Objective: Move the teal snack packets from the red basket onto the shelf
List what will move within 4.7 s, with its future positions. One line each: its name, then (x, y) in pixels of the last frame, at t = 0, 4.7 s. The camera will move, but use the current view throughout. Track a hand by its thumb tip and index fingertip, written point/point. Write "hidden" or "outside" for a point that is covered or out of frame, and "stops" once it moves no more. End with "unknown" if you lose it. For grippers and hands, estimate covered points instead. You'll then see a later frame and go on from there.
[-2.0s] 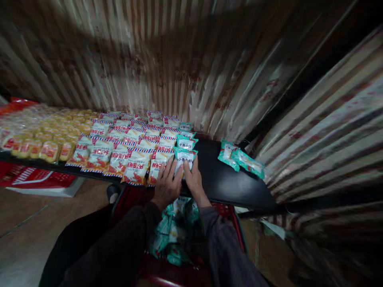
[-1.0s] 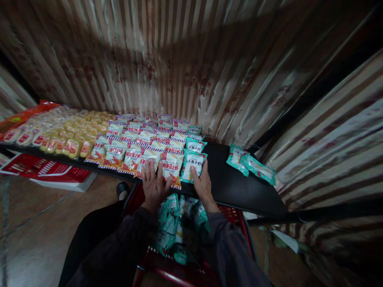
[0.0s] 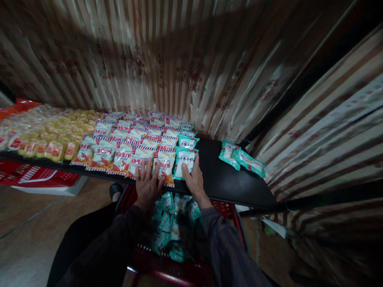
teal snack packet: (186, 163) (184, 181)
left hand: (163, 177)/(159, 163) (167, 258)/(166, 241)
right hand: (184, 164)/(197, 154) (197, 284)/(184, 262)

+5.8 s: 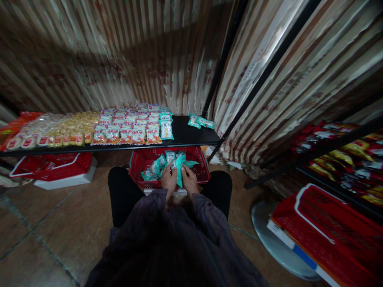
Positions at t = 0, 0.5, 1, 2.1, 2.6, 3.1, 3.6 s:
left hand: (174, 168)/(172, 164) (177, 169)/(175, 168) (174, 168)/(173, 167) (169, 165)/(172, 168) (166, 166)/(171, 168) unknown

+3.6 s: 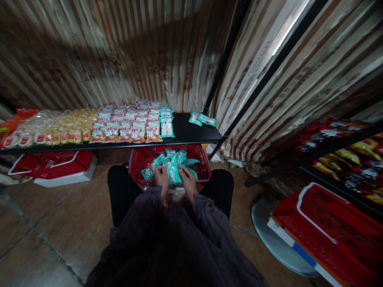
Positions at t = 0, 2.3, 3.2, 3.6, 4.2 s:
teal snack packet: (173, 171) (176, 173) (174, 167) (174, 159) (173, 137)
right hand: (179, 170)/(177, 167) (182, 170)/(178, 172) (179, 168)/(179, 167) (179, 162)/(179, 159) (177, 142)/(177, 138)

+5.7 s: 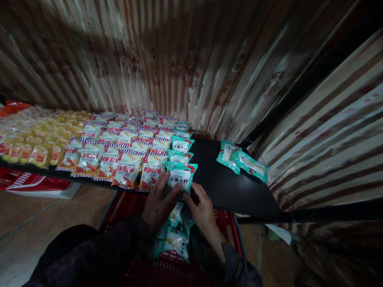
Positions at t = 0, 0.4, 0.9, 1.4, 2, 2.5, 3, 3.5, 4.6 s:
left hand: (174, 195)/(181, 185) (174, 196)/(181, 184) (174, 196)/(181, 183) (174, 196)/(180, 183) (174, 196)/(180, 182) (174, 194)/(179, 180) (174, 193)/(179, 179) stops
right hand: (185, 192)/(184, 182) (186, 191)/(187, 180) (184, 191)/(193, 173) stops

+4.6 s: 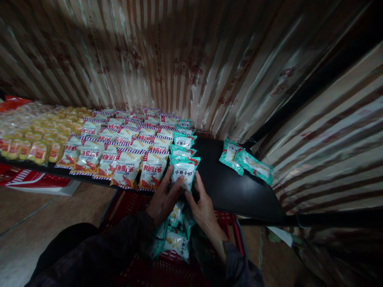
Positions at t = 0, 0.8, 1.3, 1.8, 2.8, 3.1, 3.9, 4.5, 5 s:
teal snack packet: (184, 173) (182, 174) (184, 173) (182, 170) (175, 172) (175, 172) (174, 173) (175, 172) (178, 174)
left hand: (177, 191)/(183, 178) (175, 191)/(184, 180) (176, 190)/(186, 177) (175, 190)/(181, 175) (142, 177)/(135, 160) (140, 174)/(132, 158) (149, 173)/(146, 158) (149, 175)/(147, 160) (147, 174)/(148, 161)
right hand: (187, 190)/(196, 171) (192, 188)/(200, 170) (201, 160)/(197, 151) (184, 166)/(193, 150) (169, 174)/(175, 159) (170, 174)/(175, 160) (170, 174)/(175, 160) (171, 174)/(176, 160) (170, 178)/(184, 163)

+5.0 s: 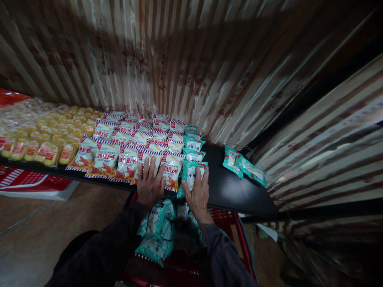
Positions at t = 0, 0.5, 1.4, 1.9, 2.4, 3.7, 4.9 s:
left hand: (164, 177)/(165, 165) (167, 178)/(165, 165) (158, 174)/(154, 160) (161, 176)/(157, 161) stops

